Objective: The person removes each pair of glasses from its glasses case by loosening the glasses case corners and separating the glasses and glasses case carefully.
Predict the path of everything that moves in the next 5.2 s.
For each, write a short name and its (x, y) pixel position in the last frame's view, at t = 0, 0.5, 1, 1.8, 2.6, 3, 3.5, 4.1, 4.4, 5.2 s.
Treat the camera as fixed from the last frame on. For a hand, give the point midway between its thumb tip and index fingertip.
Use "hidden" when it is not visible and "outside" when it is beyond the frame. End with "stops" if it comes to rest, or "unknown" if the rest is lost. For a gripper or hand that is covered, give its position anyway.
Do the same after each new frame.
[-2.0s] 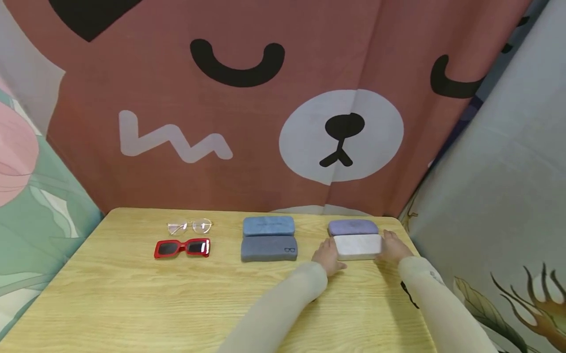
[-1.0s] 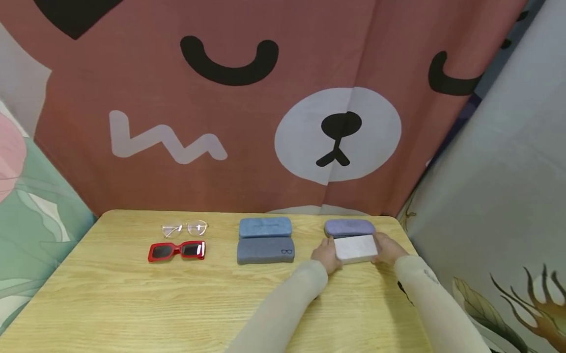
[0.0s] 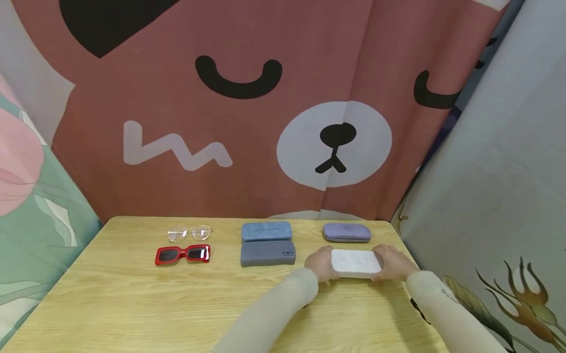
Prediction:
white glasses case: hidden (350, 267) (341, 270) (320, 274) (297, 283) (288, 289) (279, 296) (271, 304) (268, 309) (267, 312)

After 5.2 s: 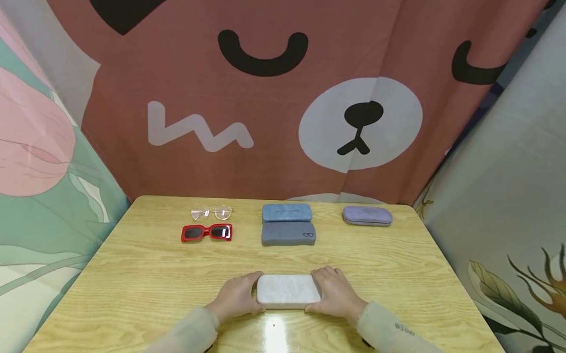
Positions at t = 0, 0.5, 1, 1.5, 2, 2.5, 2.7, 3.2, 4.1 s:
right hand: (310, 293) (309, 293) (308, 293) (307, 297) (308, 299) (308, 295) (310, 293) (309, 289) (311, 278)

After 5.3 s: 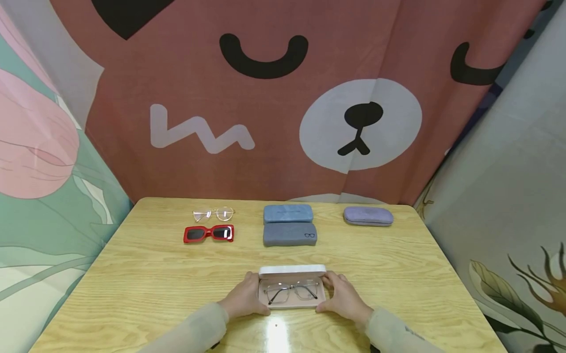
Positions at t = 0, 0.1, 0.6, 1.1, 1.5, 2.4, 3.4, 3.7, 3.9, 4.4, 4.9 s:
thin metal glasses with dark temple tips: (292, 291) (292, 291) (292, 291) (292, 291) (292, 291) (296, 289) (294, 292) (293, 292) (290, 294) (281, 299) (265, 300)
left hand: (271, 296) (271, 296) (264, 292) (286, 293) (295, 291) (295, 295) (292, 292) (292, 292) (289, 294) (278, 298) (260, 296)

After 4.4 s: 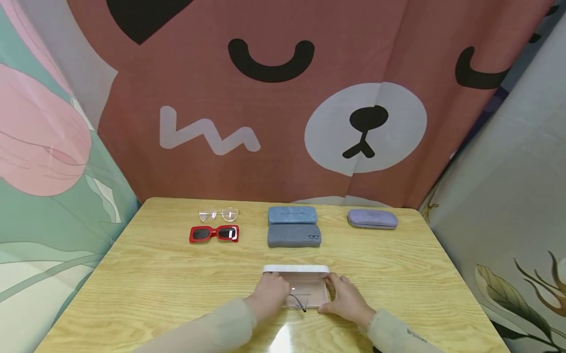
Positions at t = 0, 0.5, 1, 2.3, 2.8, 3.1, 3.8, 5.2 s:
thin metal glasses with dark temple tips: (285, 298) (269, 298) (253, 292) (224, 275) (220, 270) (218, 268) (215, 264) (213, 259)
left hand: (281, 298) (264, 296) (252, 290) (219, 274) (217, 269) (215, 268) (212, 264) (212, 258)

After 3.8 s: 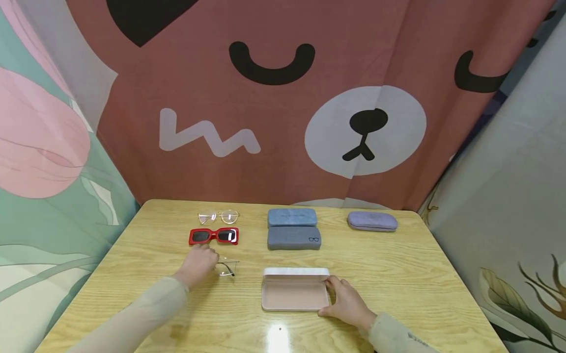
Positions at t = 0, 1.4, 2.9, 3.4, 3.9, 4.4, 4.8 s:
left hand: (211, 267) (211, 261) (218, 260) (216, 263) (216, 261) (218, 262) (225, 266)

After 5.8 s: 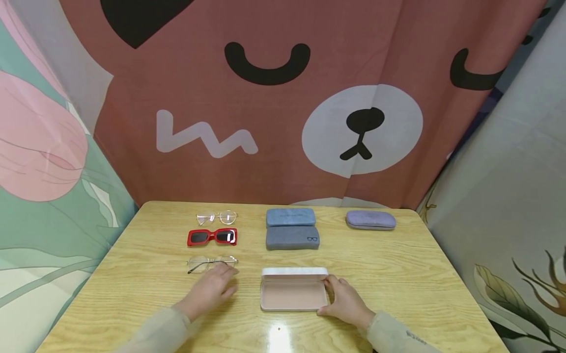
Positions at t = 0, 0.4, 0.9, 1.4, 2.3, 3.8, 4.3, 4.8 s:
left hand: (239, 281) (249, 290) (264, 294) (268, 292) (269, 294) stops
right hand: (321, 298) (320, 298) (321, 298) (320, 297) (317, 266) (312, 287) (311, 293) (311, 295)

